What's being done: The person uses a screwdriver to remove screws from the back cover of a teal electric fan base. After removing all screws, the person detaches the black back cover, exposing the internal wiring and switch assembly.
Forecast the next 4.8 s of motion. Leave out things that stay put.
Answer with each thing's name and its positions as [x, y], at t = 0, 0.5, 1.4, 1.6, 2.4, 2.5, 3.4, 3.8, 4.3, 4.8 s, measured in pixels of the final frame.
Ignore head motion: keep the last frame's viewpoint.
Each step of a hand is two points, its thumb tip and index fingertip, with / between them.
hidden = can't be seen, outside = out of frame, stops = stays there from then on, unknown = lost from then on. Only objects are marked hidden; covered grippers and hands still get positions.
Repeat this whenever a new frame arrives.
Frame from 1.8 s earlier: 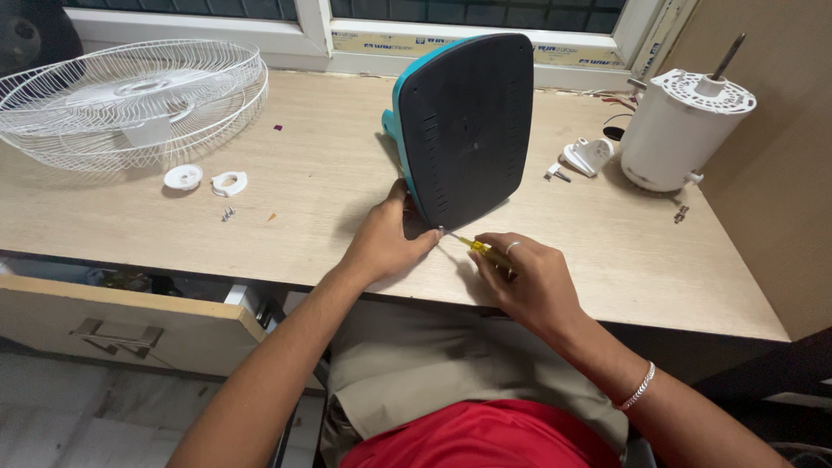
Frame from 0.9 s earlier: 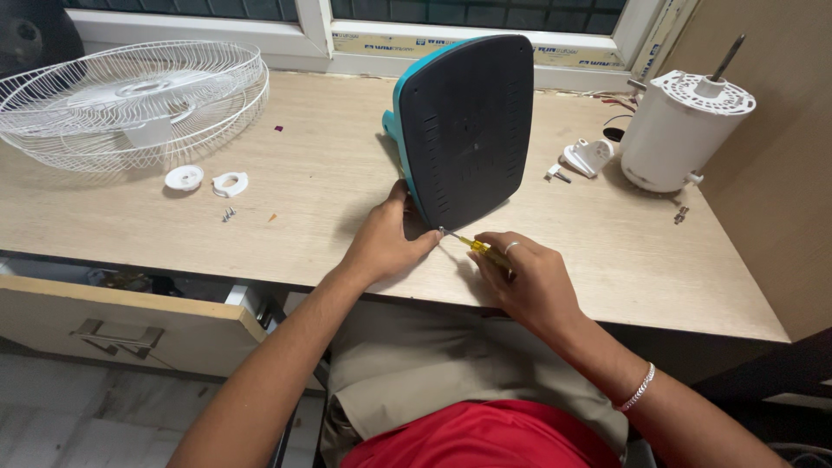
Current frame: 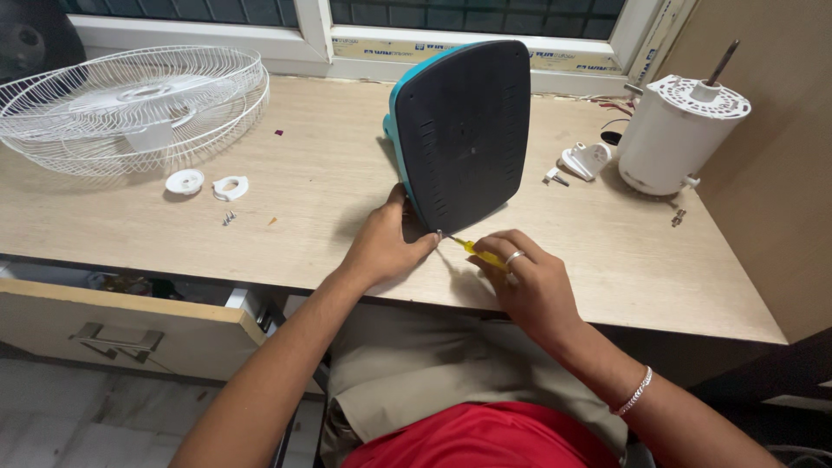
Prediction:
yellow screwdriver: [484, 255] [485, 250] [464, 246] [461, 245] [460, 246] [457, 244] [476, 266] [478, 259] [476, 259] [466, 252]
left hand: [437, 238]/[415, 191] [436, 238]/[414, 194] [437, 238]/[415, 193] [437, 238]/[415, 194] [436, 238]/[413, 193] [435, 238]/[414, 193] [438, 236]/[422, 183] [440, 238]/[446, 226] stops
right hand: [477, 265]/[480, 246] [476, 255]/[489, 242] [473, 266]/[470, 249] [482, 267]/[467, 249] [480, 267]/[466, 252] [489, 272]/[465, 253] [489, 275]/[463, 245] [487, 275]/[470, 238] [471, 270]/[470, 249] [490, 273]/[468, 252]

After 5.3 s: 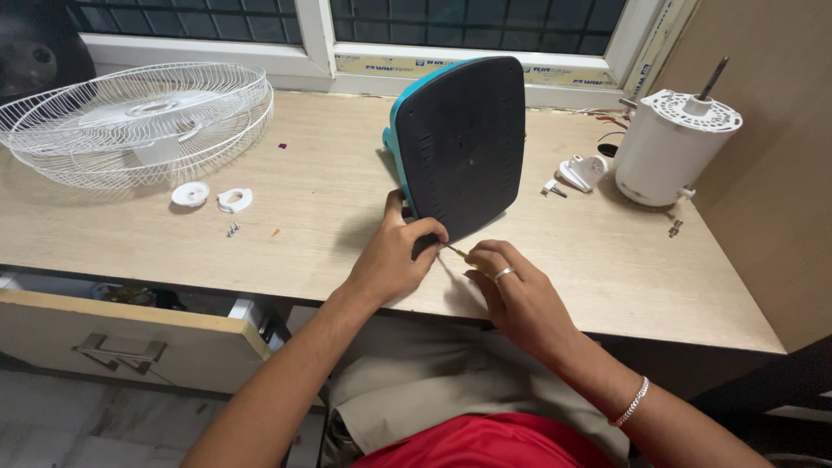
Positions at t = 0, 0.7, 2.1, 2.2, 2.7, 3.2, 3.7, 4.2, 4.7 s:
yellow screwdriver: [468, 260] [480, 264] [465, 256] [465, 256] [488, 259] [490, 236] [503, 236] stops
small metal screw: [443, 243] [443, 244] [444, 244] [444, 244] [440, 246] [430, 236] [432, 220] hidden hidden
left hand: [440, 250]/[446, 239] [440, 251]/[446, 238] [442, 250]/[448, 237] [442, 250]/[447, 238] [431, 248]/[441, 235] [425, 242]/[424, 236] [431, 225]/[426, 218] [450, 261]/[459, 252] [453, 261]/[458, 251]
right hand: [472, 277]/[471, 259] [472, 278]/[475, 254] [494, 289]/[469, 262] [484, 282]/[470, 262] [480, 271]/[483, 248] [489, 265]/[482, 245] [476, 275]/[480, 249] [471, 282]/[461, 260] [468, 282]/[462, 258]

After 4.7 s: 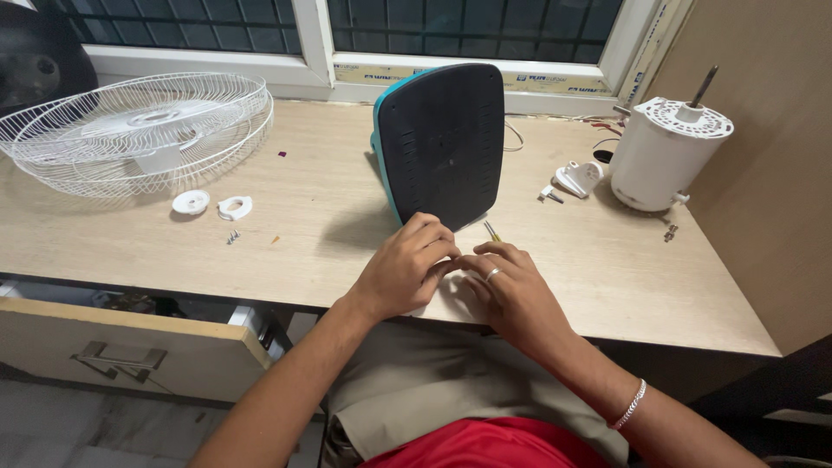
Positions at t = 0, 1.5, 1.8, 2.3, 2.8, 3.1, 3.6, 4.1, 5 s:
teal fan base: [380, 147] [380, 147] [380, 147] [384, 145] [439, 158] [441, 159] [469, 164] [498, 161] [501, 161]
black back cover: [443, 151] [443, 151] [443, 151] [448, 150] [490, 151] [492, 152] [512, 151] [530, 147] [532, 147]
left hand: [450, 266]/[455, 257] [432, 221]/[426, 219] [421, 215]/[415, 213] [428, 223]/[422, 219] [451, 258]/[445, 250] [450, 256]/[441, 252] [449, 261]/[446, 253] stops

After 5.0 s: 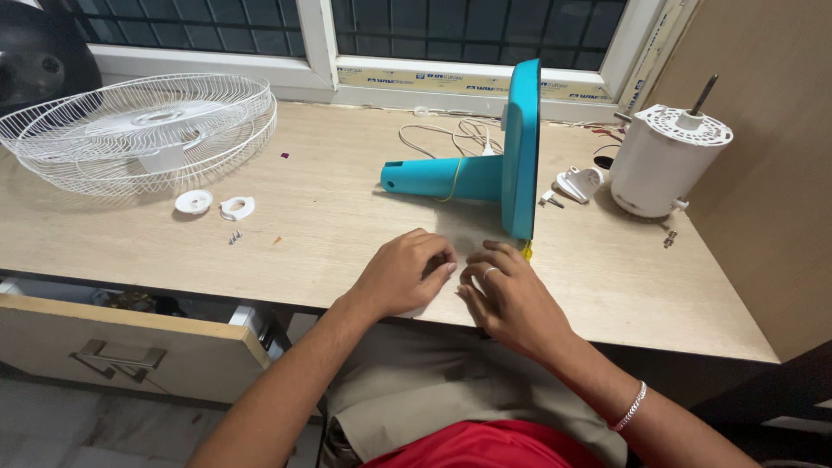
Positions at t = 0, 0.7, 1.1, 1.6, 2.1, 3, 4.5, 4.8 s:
teal fan base: [504, 164] [504, 164] [504, 164] [504, 164] [504, 164] [504, 164] [401, 153] [393, 146]
black back cover: [537, 151] [537, 151] [537, 151] [537, 151] [537, 151] [537, 151] [457, 153] [460, 160]
small metal screw: hidden [459, 263] [387, 257] [298, 251] [212, 245] [228, 243] stops
left hand: [450, 268]/[449, 260] [451, 273]/[452, 263] [446, 268]/[445, 258] [361, 247]/[360, 239] [208, 247]/[197, 233] [304, 224]/[296, 213] [440, 224]/[406, 197] [426, 218]/[399, 185]
right hand: [462, 292]/[468, 276] [459, 293]/[462, 277] [457, 295]/[449, 273] [376, 265]/[375, 256] [279, 241]/[277, 232] [384, 242]/[389, 243] [469, 267]/[452, 242] [526, 268]/[490, 254]

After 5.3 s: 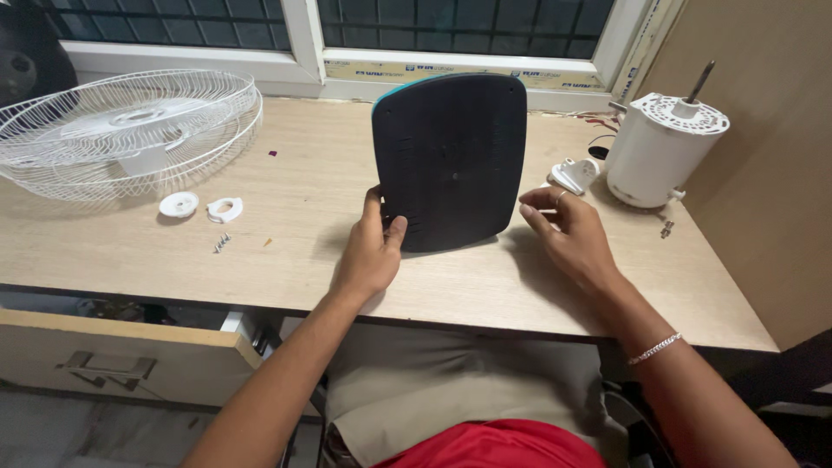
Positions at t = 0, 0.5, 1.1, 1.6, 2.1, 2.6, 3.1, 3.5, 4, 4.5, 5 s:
teal fan base: [385, 104] [384, 108] [393, 111] [394, 111] [390, 111] [369, 112] [366, 103] [370, 100] [374, 98] [445, 107] [445, 107]
black back cover: [450, 161] [453, 162] [461, 169] [463, 171] [461, 170] [442, 161] [435, 164] [440, 164] [445, 165] [445, 167] [462, 166]
left hand: [402, 220]/[389, 191] [438, 230]/[369, 156] [445, 270]/[373, 161] [447, 263]/[370, 164] [446, 259]/[369, 162] [433, 249]/[352, 155] [423, 222]/[352, 163] [408, 214]/[362, 167] [405, 213]/[367, 168] [407, 214]/[370, 169] [422, 218]/[374, 164]
right hand: [526, 212]/[523, 203] [509, 218]/[523, 196] [496, 235]/[526, 199] [498, 235]/[530, 203] [497, 232]/[527, 199] [498, 235]/[508, 190] [499, 230]/[507, 193] [502, 228]/[510, 188] [495, 236]/[507, 188] [488, 247]/[501, 192] [494, 237]/[514, 194]

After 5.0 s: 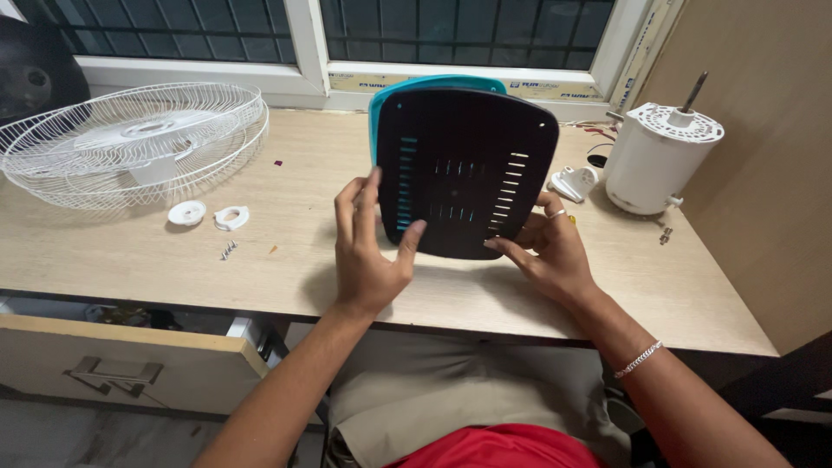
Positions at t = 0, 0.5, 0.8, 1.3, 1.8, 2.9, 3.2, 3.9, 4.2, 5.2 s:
black back cover: [463, 173] [455, 167] [451, 170] [466, 174] [509, 193] [493, 145] [522, 149] [550, 133] [558, 151] [555, 138]
white plastic neck bracket: [573, 183] [573, 183] [573, 183] [573, 183] hidden hidden [632, 197] [622, 199] stops
left hand: [424, 223]/[377, 171] [452, 255]/[414, 183] [428, 241]/[430, 203] [439, 244]/[444, 245] [474, 240]/[482, 235] [474, 174]/[469, 172] [511, 164]/[504, 166] [533, 156]/[529, 148] [514, 168]/[505, 161] [517, 174]/[519, 160]
right hand: [494, 242]/[514, 201] [469, 274]/[481, 196] [462, 275]/[460, 213] [517, 201]/[523, 179] [596, 169]/[594, 163] [554, 203]/[548, 181] [573, 208]/[572, 200] [549, 200]/[543, 165] [531, 200]/[539, 189] [529, 186]/[543, 169]

